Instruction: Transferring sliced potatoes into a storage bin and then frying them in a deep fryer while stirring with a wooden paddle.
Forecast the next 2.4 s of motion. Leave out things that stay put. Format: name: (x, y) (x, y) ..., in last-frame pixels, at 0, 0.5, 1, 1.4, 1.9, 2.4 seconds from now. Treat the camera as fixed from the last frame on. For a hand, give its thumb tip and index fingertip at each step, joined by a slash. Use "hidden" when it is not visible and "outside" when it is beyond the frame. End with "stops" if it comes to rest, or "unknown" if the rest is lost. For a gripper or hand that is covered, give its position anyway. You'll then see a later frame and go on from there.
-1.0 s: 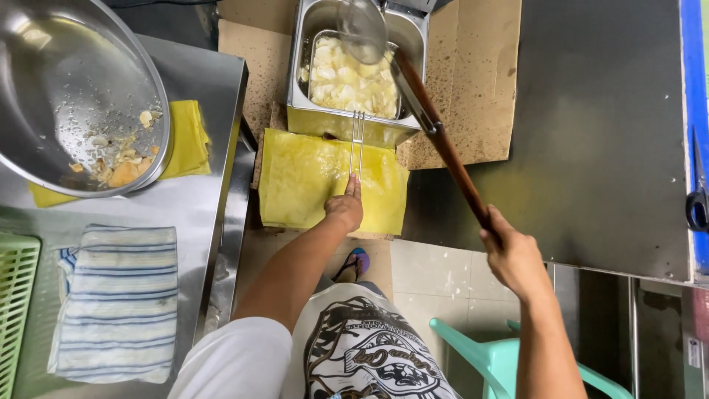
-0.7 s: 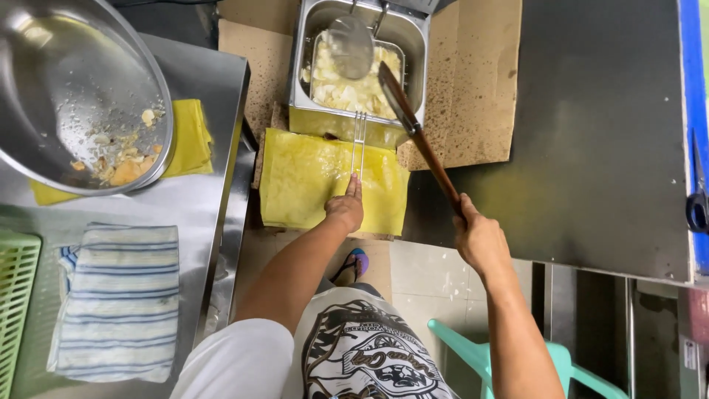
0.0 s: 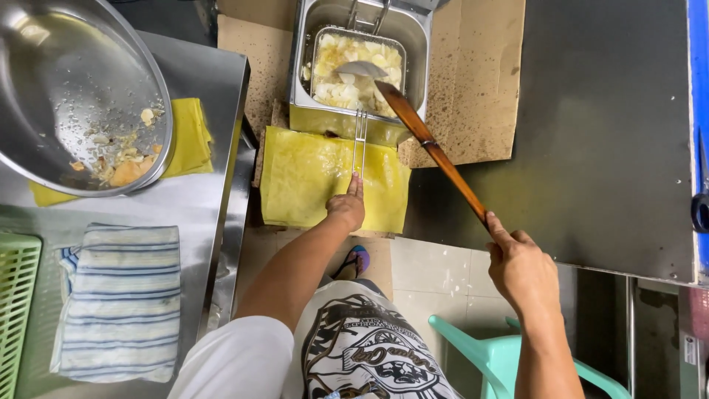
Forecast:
wire skimmer with long wooden handle: (428, 143) (413, 146) (430, 154) (445, 169) (442, 157) (451, 164)
right hand: (494, 247)/(491, 217) (473, 249)/(473, 219) (483, 260)/(486, 230) (513, 279)/(515, 249) (504, 267)/(506, 236) (515, 283)/(518, 251)

